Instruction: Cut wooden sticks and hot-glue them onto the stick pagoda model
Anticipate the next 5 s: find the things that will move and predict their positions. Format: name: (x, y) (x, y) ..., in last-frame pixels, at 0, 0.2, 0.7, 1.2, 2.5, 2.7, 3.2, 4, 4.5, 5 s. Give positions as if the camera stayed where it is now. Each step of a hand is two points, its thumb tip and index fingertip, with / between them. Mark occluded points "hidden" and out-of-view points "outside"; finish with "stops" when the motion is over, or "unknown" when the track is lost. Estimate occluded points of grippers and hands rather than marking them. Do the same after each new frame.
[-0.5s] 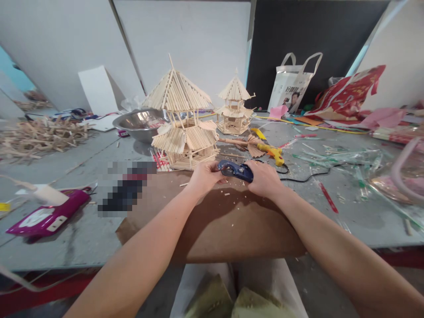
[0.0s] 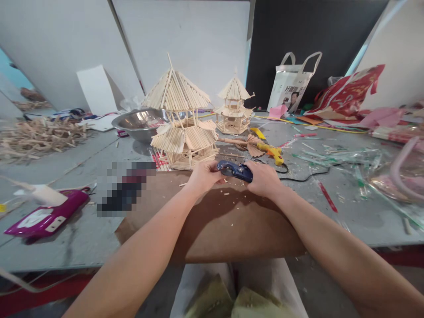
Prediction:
blue cutting pliers: (242, 172) (242, 172) (242, 172) (248, 166) (248, 166) (248, 166) (248, 167) (245, 170) (243, 173) (242, 176)
thin wooden stick: (219, 175) (219, 175) (219, 175) hidden hidden hidden hidden hidden hidden (199, 181)
short wooden stick piece: hidden hidden hidden hidden hidden hidden hidden hidden (217, 165) (146, 58)
left hand: (229, 175)/(226, 173) (228, 175)/(226, 174) (228, 174)/(225, 174) (220, 175)/(219, 177) (225, 193)/(227, 194) (227, 193)/(227, 194) (219, 176)/(218, 177) (219, 177)/(218, 180) (216, 165)/(216, 169) (147, 57)/(148, 67)
right hand: (247, 181)/(243, 169) (247, 182)/(244, 170) (248, 180)/(247, 172) (251, 178)/(248, 163) (250, 176)/(249, 163) (249, 176)/(249, 163) (252, 176)/(251, 165) (243, 179)/(252, 162) (241, 180)/(251, 162) (240, 181)/(246, 169)

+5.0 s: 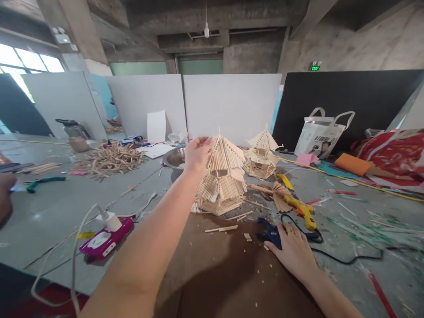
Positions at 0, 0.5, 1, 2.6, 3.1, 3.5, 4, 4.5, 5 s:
yellow hot glue gun: (302, 208) (302, 208) (302, 208) hidden hidden (317, 179) (287, 148) (269, 152) (268, 156)
short wooden stick piece: (213, 139) (231, 146) (247, 170) (207, 148) (207, 150) (207, 148) (220, 155) (224, 157) (226, 158)
left hand: (214, 139)/(213, 143) (230, 145)/(228, 149) (249, 169)/(248, 176) (208, 151)/(206, 150) (208, 152)/(207, 151) (207, 152)/(205, 151) (220, 155)/(219, 159) (224, 156)/(224, 162) (225, 157)/(225, 164)
right hand: (270, 240)/(277, 224) (271, 169)/(266, 162) (249, 170)/(246, 169) unknown

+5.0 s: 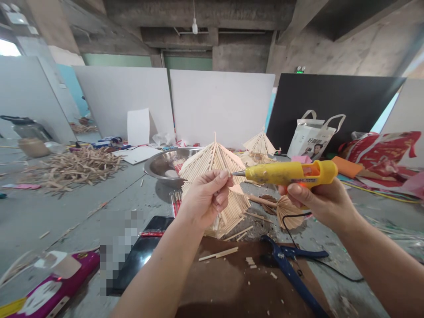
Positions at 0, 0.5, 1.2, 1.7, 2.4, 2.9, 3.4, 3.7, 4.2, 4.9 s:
yellow hot glue gun: (293, 174) (293, 175) (293, 173) (293, 171) (292, 173) (292, 171) (309, 171) (311, 174) stops
short wooden stick piece: (231, 174) (231, 175) (231, 175) (232, 173) (231, 175) (232, 174) (213, 163) (207, 138) (213, 138) (214, 138)
left hand: (230, 172)/(229, 182) (232, 173)/(230, 183) (231, 174)/(229, 183) (234, 176)/(229, 185) (232, 175)/(229, 184) (233, 175)/(229, 183) (217, 167)/(215, 175) (209, 139)/(206, 144) (216, 139)/(213, 142) (216, 137)/(214, 141)
right hand: (287, 187)/(281, 185) (286, 187)/(283, 190) (287, 186)/(280, 189) (287, 185)/(278, 184) (287, 187)/(278, 186) (285, 185)/(280, 185) (297, 180)/(297, 195) (305, 184)/(302, 194) (306, 185)/(303, 190) (306, 185)/(302, 194)

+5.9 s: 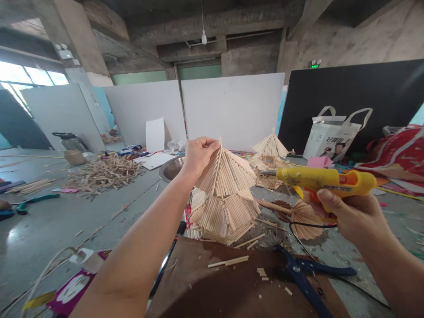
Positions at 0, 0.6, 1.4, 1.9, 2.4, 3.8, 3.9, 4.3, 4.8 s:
yellow hot glue gun: (325, 180) (327, 180) (328, 180) (328, 180) (326, 181) (341, 193) stops
right hand: (314, 193)/(312, 201) (318, 194)/(314, 201) (319, 195)/(313, 201) (318, 194)/(312, 199) (316, 193)/(314, 203) (332, 202)/(325, 200) stops

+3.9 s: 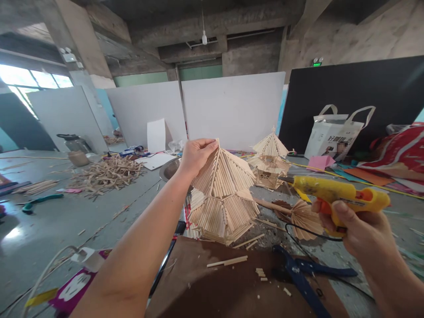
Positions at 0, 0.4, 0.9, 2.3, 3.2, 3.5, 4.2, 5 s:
yellow hot glue gun: (340, 194) (341, 194) (340, 194) (344, 194) (337, 197) (340, 196) (317, 216) (305, 228)
short wooden stick piece: hidden hidden hidden hidden hidden (264, 269) (246, 220) (247, 222)
left hand: (219, 144)/(221, 147) (220, 143)/(220, 147) (220, 143)/(220, 146) (257, 279)/(254, 288) (264, 270)/(261, 269) (264, 269)/(261, 269) (246, 219)/(246, 223) (246, 218)/(246, 224)
right hand: (332, 204)/(324, 203) (334, 204)/(324, 204) (333, 205)/(324, 203) (341, 204)/(331, 202) (335, 208)/(323, 211) (334, 206)/(323, 209) (309, 230)/(307, 224) (301, 246)/(294, 234)

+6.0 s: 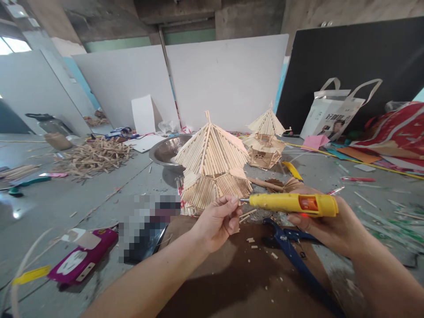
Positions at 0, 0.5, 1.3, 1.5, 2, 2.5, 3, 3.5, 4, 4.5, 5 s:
yellow hot glue gun: (294, 204) (295, 203) (297, 206) (312, 204) (321, 199) (321, 198) (320, 197) stops
short wooden stick piece: (239, 201) (239, 200) (239, 203) (234, 201) (187, 118) (201, 114) (204, 115) stops
left hand: (239, 199)/(234, 206) (241, 200)/(237, 208) (240, 200)/(238, 205) (237, 202)/(234, 208) (186, 116)/(186, 123) (200, 111)/(199, 116) (203, 113)/(202, 118) (203, 114)/(205, 118) (205, 115)/(206, 116) stops
right hand: (290, 222)/(283, 210) (290, 220)/(285, 209) (293, 222)/(289, 213) (304, 220)/(302, 212) (311, 212)/(308, 206) (309, 212)/(306, 203) (311, 212)/(310, 210) (309, 213)/(308, 210) (307, 212)/(305, 208) stops

